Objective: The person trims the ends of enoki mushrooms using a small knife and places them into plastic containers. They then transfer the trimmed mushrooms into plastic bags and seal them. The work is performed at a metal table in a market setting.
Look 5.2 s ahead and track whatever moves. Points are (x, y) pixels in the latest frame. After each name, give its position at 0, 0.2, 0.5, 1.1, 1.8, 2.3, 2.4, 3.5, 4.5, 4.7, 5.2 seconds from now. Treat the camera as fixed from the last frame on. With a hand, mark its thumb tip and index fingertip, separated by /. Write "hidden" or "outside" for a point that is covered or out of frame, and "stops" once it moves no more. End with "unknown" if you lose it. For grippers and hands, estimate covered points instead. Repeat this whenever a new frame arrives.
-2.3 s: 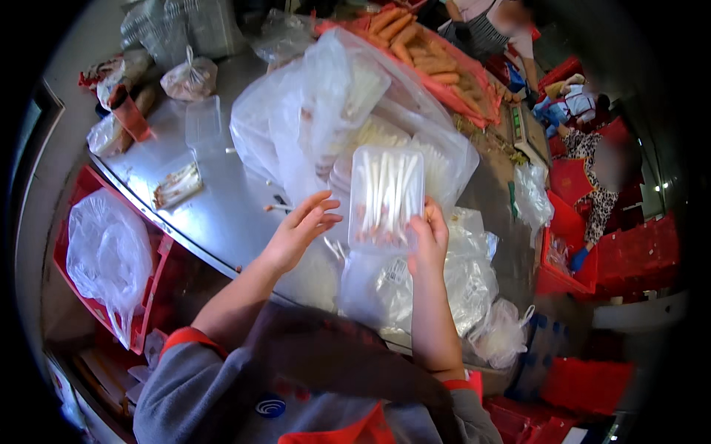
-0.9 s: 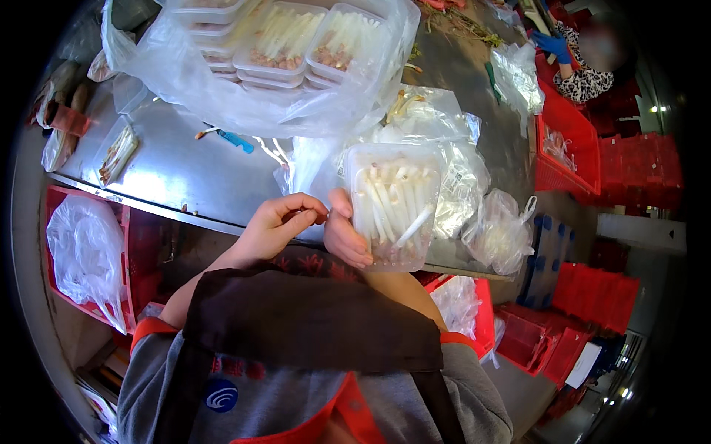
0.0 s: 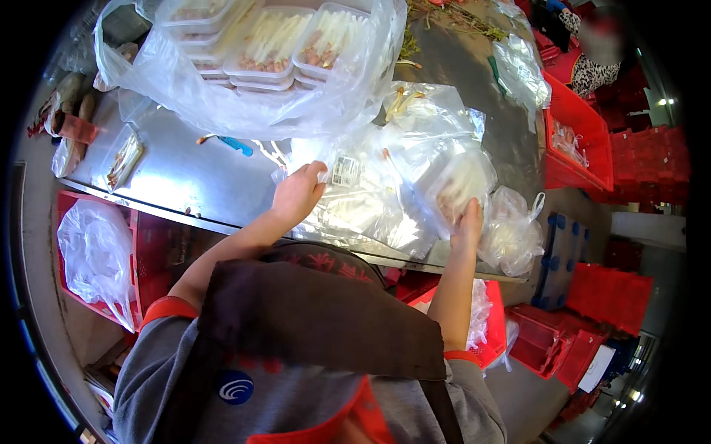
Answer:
clear lidded container of white sprouts: (458, 189) (449, 184) (454, 187) (454, 187) (454, 187) (454, 187) (454, 187) (454, 187) (460, 189) (453, 193) (277, 202)
clear plastic bag with label: (361, 194) (350, 191) (344, 186) (343, 200) (342, 199) (314, 182) (306, 172) (314, 184) (256, 178) (253, 179) (238, 190)
left hand: (320, 187)/(322, 180) (320, 184)/(317, 181) (336, 202)/(333, 192) (328, 202)/(344, 179) (306, 174)/(309, 150) (278, 154)/(298, 158) (253, 151)/(272, 154) (308, 206)/(307, 202) (201, 169)/(211, 168) (206, 168)/(219, 166) (205, 189)/(218, 185)
right hand: (471, 198)/(465, 197) (458, 200)/(473, 194) (358, 190)/(363, 182) (337, 196)/(339, 198) (376, 186)/(372, 196) (373, 193)/(366, 187) (360, 192)/(350, 182) (323, 202)/(324, 204) (463, 209)/(465, 213) (473, 208)/(472, 210) (301, 192)/(289, 182)

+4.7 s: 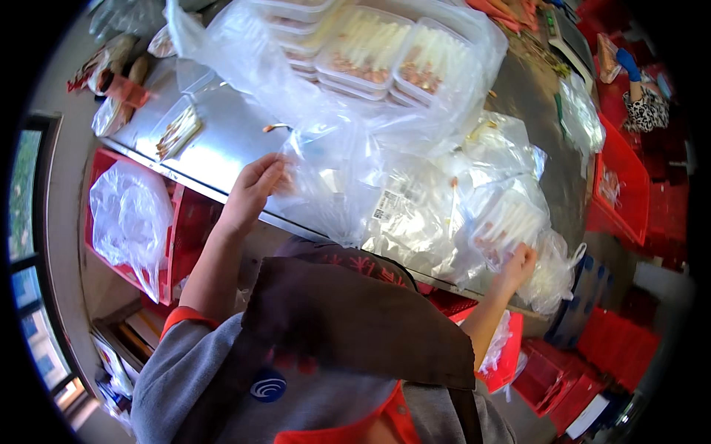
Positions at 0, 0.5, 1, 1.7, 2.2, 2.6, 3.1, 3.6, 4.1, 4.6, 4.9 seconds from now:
clear lidded container of white sprouts: (507, 226) (347, 209) (279, 161) (279, 170) (261, 181) (282, 181) (299, 179) (307, 172) (308, 210) (520, 254) (565, 294)
clear plastic bag with label: (328, 183) (315, 193) (293, 176) (287, 178) (277, 188) (293, 187) (307, 186) (308, 178) (304, 213) (513, 255) (565, 292)
left hand: (279, 163)/(292, 163) (276, 185)/(289, 183) (259, 202)/(274, 198) (234, 219)/(227, 207) (260, 223)/(266, 216) (279, 223)/(295, 218) (264, 196)/(271, 198) (246, 178)/(268, 173) (251, 213)/(263, 236) (411, 242)/(419, 240) (398, 230)/(401, 234)
right hand: (521, 244)/(520, 245) (372, 204)/(358, 190) (337, 194)/(341, 178) (378, 177)/(381, 175) (334, 205)/(319, 176) (327, 215)/(325, 213) (365, 180)/(365, 181) (322, 211)/(326, 209) (344, 191)/(337, 178) (511, 282)/(507, 270) (561, 307)/(557, 305)

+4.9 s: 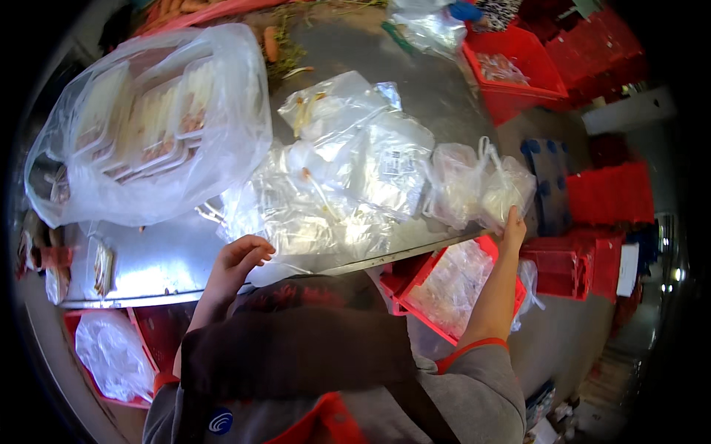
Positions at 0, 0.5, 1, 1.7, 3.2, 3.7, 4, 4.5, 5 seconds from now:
clear lidded container of white sprouts: (505, 193) (490, 187) (484, 191) stops
clear plastic bag with label: (505, 191) (485, 183) (465, 191) stops
clear plastic bag with label: (306, 222) (306, 222) (288, 229) (218, 251) (180, 292) (138, 282) (160, 270) (167, 282) (148, 292)
clear container of white sprouts: hidden hidden hidden hidden hidden hidden (107, 110) (107, 110) (152, 90)
clear rectangular plastic lid: hidden hidden hidden hidden hidden hidden (106, 108) (106, 108) (151, 88)
left hand: (263, 251)/(271, 251) (249, 260)/(255, 260) (246, 242)/(241, 241) (159, 262)/(160, 261) (130, 296)/(136, 284) (111, 298)/(118, 287) (174, 277)/(178, 262) (168, 298)/(162, 278) (158, 308)/(150, 290)
right hand: (514, 207)/(510, 207) (509, 199)/(513, 194) (515, 219)/(525, 218) (266, 227)/(265, 228) (281, 236)/(279, 231) (275, 242)/(262, 227) (186, 291)/(171, 278) (118, 139)/(106, 118) (189, 92)/(169, 87)

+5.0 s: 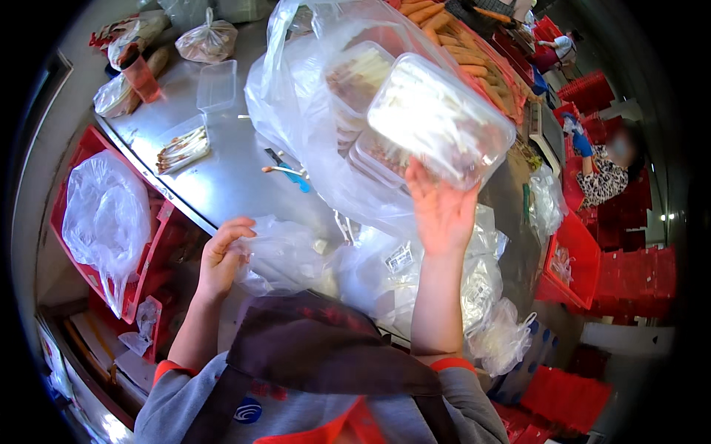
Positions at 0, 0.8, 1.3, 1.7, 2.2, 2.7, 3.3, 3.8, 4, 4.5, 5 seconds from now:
clear plastic bag with label: (287, 258) (278, 229) stops
clear container of white sprouts: (440, 122) (437, 217) (361, 262) (352, 275) (353, 304) (353, 299) (364, 295) (363, 264) (362, 261) (341, 248) (347, 273)
clear rectangular plastic lid: (440, 119) (438, 214) (361, 260) (354, 275) (357, 304) (359, 299) (400, 310) (426, 346) (429, 354) (498, 327) (433, 270)
left hand: (238, 255)/(252, 238) (300, 216)/(297, 198) (316, 203)/(351, 198) (331, 218)/(363, 223) (364, 258)/(382, 255) (352, 257)/(382, 260) (337, 243)/(376, 253) (320, 215)/(369, 221) (323, 214)/(373, 222) (306, 209)/(357, 210) (325, 215)/(376, 227)
right hand: (481, 181)/(461, 146) (465, 265)/(450, 235) (383, 312)/(376, 299) (405, 311)/(402, 283) (362, 256)/(374, 254) (373, 271)/(386, 268) (422, 277)/(418, 284) (480, 349)/(483, 348) (482, 360)/(489, 358) (537, 351)/(535, 341) (433, 286)/(438, 278)

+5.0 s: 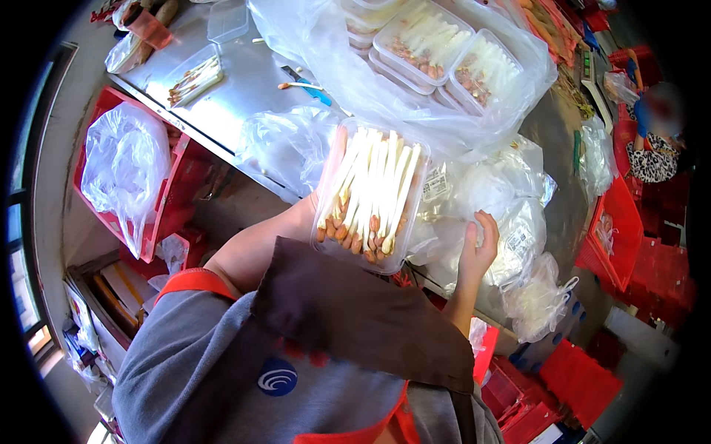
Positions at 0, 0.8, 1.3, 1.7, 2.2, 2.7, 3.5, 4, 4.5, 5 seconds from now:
clear container of white sprouts: (370, 195) (406, 203) (394, 199) (406, 192) (403, 196) (397, 203) (402, 205) (402, 193) (406, 204) (395, 198)
clear rectangular plastic lid: (472, 205) (487, 197) stops
left hand: (345, 126)/(405, 143) (410, 159)/(411, 144) (368, 145)/(373, 136) (418, 227)/(418, 215) (415, 222)/(410, 216) (405, 183)/(420, 160) (396, 223)/(407, 153) (403, 232)/(400, 226) (419, 205)/(427, 206) (409, 171)/(405, 165)
right hand: (471, 224)/(477, 216) (447, 186)/(410, 165) (444, 187)/(398, 169) (445, 189)/(416, 169) (444, 191)/(412, 168) (449, 191)/(408, 167) (457, 195)/(425, 169) (444, 196)/(415, 172) (449, 191)/(415, 165) (452, 191)/(412, 167)

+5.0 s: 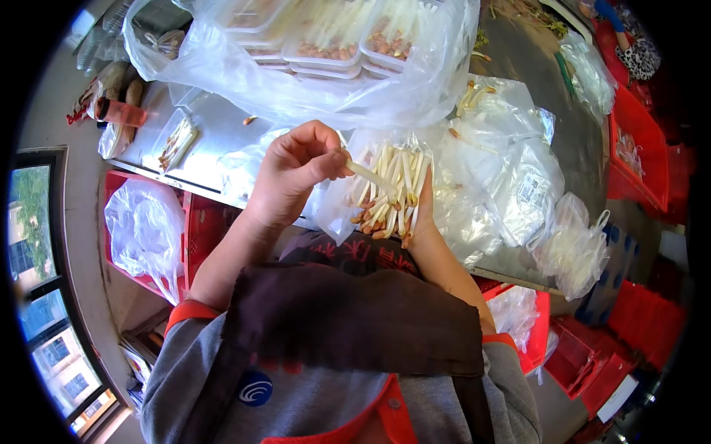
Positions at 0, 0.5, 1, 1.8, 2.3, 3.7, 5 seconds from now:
clear container of white sprouts: (375, 186) (380, 187) (392, 187) (392, 168) (391, 171) stops
single white sprout: hidden hidden hidden hidden (415, 175) (421, 198) (421, 229)
left hand: (340, 158)/(337, 154) (349, 194)/(348, 177) (370, 205)/(376, 189) (388, 187)/(387, 179) (394, 186)/(390, 178) (416, 207)/(427, 226) (411, 234)/(430, 225)
right hand: (431, 160)/(383, 151) (429, 160)/(384, 151) (439, 164)/(394, 147) (448, 166)/(413, 142) (445, 166)/(414, 144) (444, 164)/(403, 147) (440, 163)/(398, 146)

